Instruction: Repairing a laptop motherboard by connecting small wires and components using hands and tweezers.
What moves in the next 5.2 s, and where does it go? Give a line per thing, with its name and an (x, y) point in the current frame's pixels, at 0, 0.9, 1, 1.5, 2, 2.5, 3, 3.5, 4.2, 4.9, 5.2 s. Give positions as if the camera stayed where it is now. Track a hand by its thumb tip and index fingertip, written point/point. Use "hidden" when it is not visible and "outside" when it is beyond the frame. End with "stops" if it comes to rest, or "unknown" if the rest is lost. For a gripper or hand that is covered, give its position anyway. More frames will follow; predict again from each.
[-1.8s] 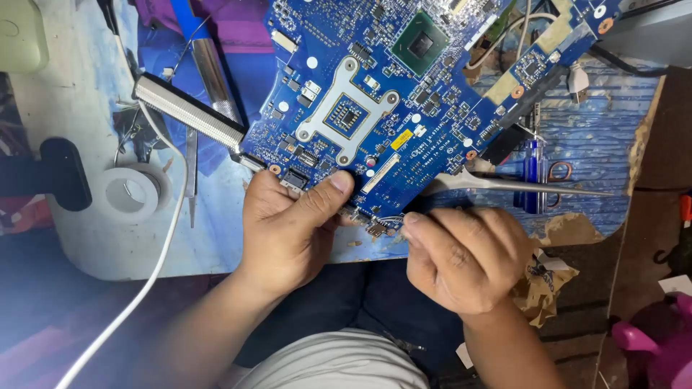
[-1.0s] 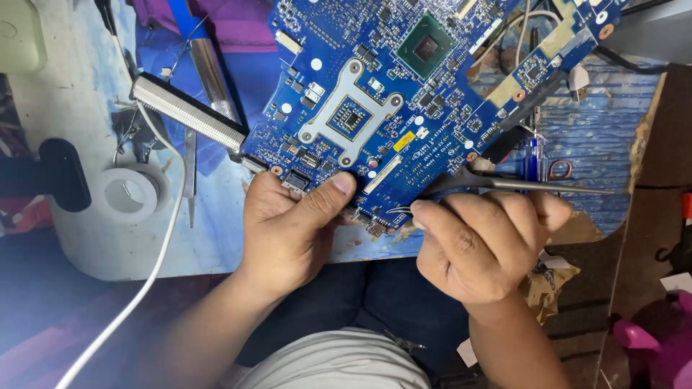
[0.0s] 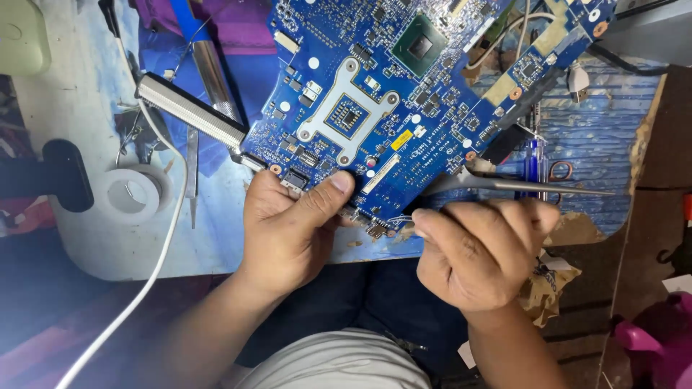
left hand: (349, 179)/(351, 138) (350, 180)/(358, 162) (349, 181)/(355, 164) (349, 179)/(354, 165) (349, 179)/(356, 176) (352, 180)/(353, 147) (350, 179)/(351, 149) (349, 178)/(349, 133) (350, 179)/(349, 143) (350, 179)/(348, 149) (350, 178)/(348, 135)

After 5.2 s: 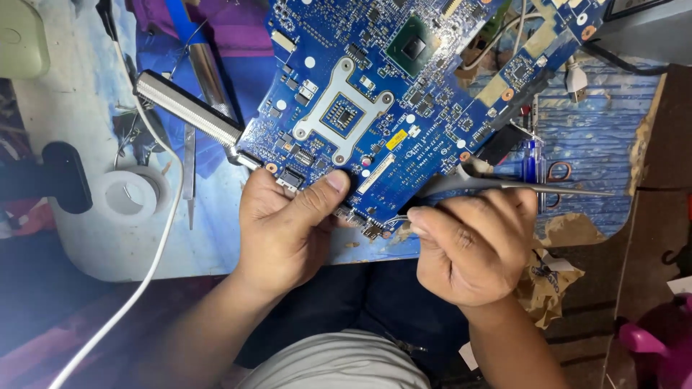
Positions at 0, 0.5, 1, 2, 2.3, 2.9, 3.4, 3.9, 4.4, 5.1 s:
blue laptop motherboard: (401, 80) (400, 79) (400, 80) (400, 79) (401, 80) (401, 79) (400, 78) (400, 79) (401, 79) (354, 67)
curved metal tweezers: (404, 218) (403, 220) (400, 219) (402, 222) (404, 222) (407, 224) (410, 220) (401, 222) (395, 223) (455, 158)
left hand: (346, 177)/(344, 135) (344, 176)/(346, 138) (345, 177)/(348, 143) (344, 176)/(345, 140) (344, 176)/(343, 133) (345, 177)/(346, 136) (344, 178)/(345, 145) (343, 177)/(344, 134) (346, 177)/(349, 148) (315, 173)/(299, 115)
right hand: (421, 220)/(410, 212) (421, 222)/(408, 214) (417, 221)/(404, 214) (424, 222)/(408, 217) (421, 225)/(408, 218) (429, 220)/(412, 217) (430, 221)/(416, 215) (420, 225)/(407, 216) (417, 226)/(401, 220) (448, 162)/(461, 151)

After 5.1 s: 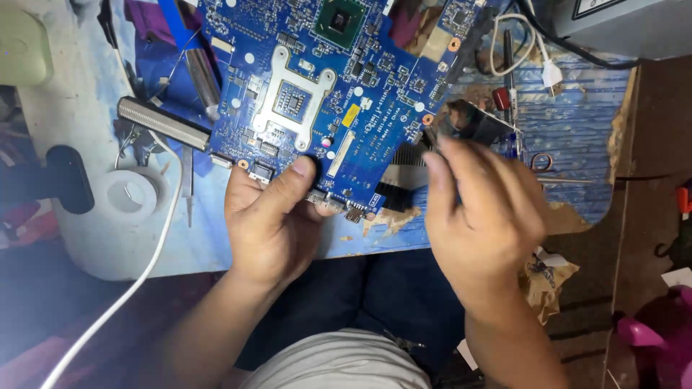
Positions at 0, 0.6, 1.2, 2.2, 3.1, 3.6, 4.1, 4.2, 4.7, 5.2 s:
blue laptop motherboard: (341, 65) (348, 68) (371, 82) (365, 68) (375, 75) (371, 71) (360, 63) (358, 64) (356, 63) (342, 62)
curved metal tweezers: (435, 143) (450, 125) stops
gray tail comb: (419, 176) (426, 177) (488, 223) (466, 211) (463, 144) (444, 129) (493, 190) (478, 186) (417, 176) (423, 197)
left hand: (307, 164)/(290, 112) (312, 164)/(299, 112) (327, 171)/(316, 120) (325, 166)/(312, 118) (333, 169)/(330, 132) (331, 166)/(322, 127) (325, 162)/(314, 122) (322, 164)/(306, 118) (319, 166)/(306, 116) (314, 165)/(288, 111)
right hand: (432, 151)/(443, 141) (447, 171)/(430, 159) (481, 242)/(517, 180) (466, 209)/(474, 183) (450, 160)/(405, 189) (520, 78)/(452, 116) (493, 193)/(526, 154) (476, 195)/(503, 163) (421, 180)/(427, 176) (493, 130)/(495, 124)

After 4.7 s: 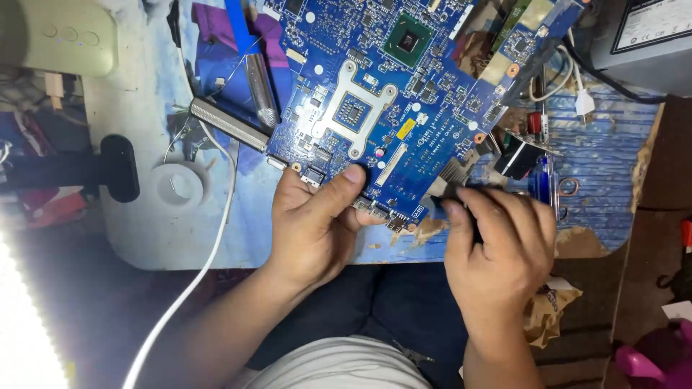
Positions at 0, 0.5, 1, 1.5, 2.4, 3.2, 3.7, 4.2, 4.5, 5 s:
blue laptop motherboard: (403, 78) (389, 76) (388, 76) (393, 75) (407, 77) (413, 78) (416, 80) (417, 79) (416, 80) (408, 76)
curved metal tweezers: (495, 144) (495, 144) (492, 182) (490, 216) (432, 258) (424, 236) stops
gray tail comb: (460, 192) (465, 214) stops
left hand: (358, 175)/(346, 124) (352, 173)/(328, 118) (352, 173)/(332, 122) (352, 172)/(340, 123) (354, 174)/(351, 125) (360, 175)/(362, 130) (362, 176)/(363, 129) (363, 175)/(363, 133) (363, 174)/(363, 132) (361, 170)/(354, 129)
right hand: (453, 195)/(458, 192) (531, 152)/(533, 147) (509, 136)/(505, 153) (485, 231)/(490, 199) (455, 256)/(431, 230) (425, 240)/(425, 225) stops

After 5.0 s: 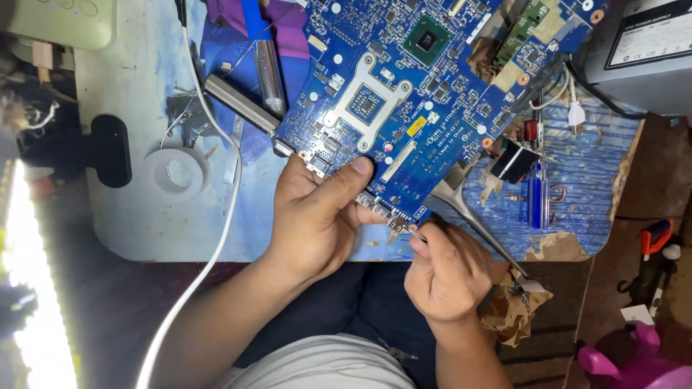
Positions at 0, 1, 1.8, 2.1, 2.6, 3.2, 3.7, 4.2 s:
blue laptop motherboard: (419, 75) (386, 61) stops
curved metal tweezers: (419, 236) (429, 234) (412, 220) stops
left hand: (367, 166)/(360, 124) (352, 162)/(336, 117) (351, 161)/(331, 114) (351, 161)/(330, 112) (351, 160)/(336, 119) stops
right hand: (420, 239)/(420, 227) (416, 246)/(413, 226) (402, 231)/(402, 208) stops

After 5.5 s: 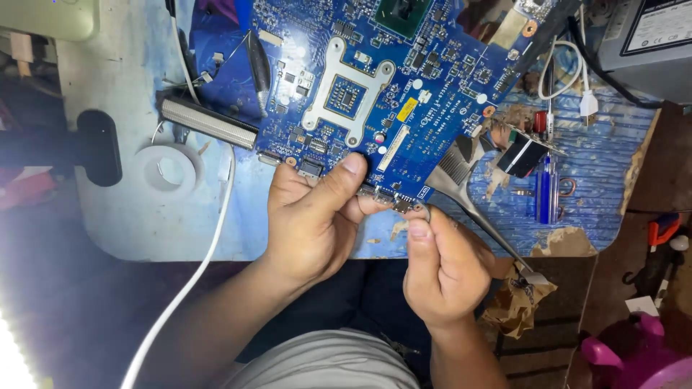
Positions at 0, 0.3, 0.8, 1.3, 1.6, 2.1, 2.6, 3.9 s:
blue laptop motherboard: (398, 57) (401, 59) (403, 59) (407, 61) (408, 61) (407, 61) (408, 63) (417, 67)
curved metal tweezers: (427, 214) (428, 214) (426, 210) (424, 210) (424, 210) (421, 209) (419, 209) (471, 226)
right hand: (425, 226)/(407, 212) (421, 225)/(404, 215) (424, 222)/(406, 218) (421, 224)/(407, 227) (423, 221)/(407, 227) (419, 222)/(406, 226) (419, 222)/(407, 226) (484, 218)/(468, 198)

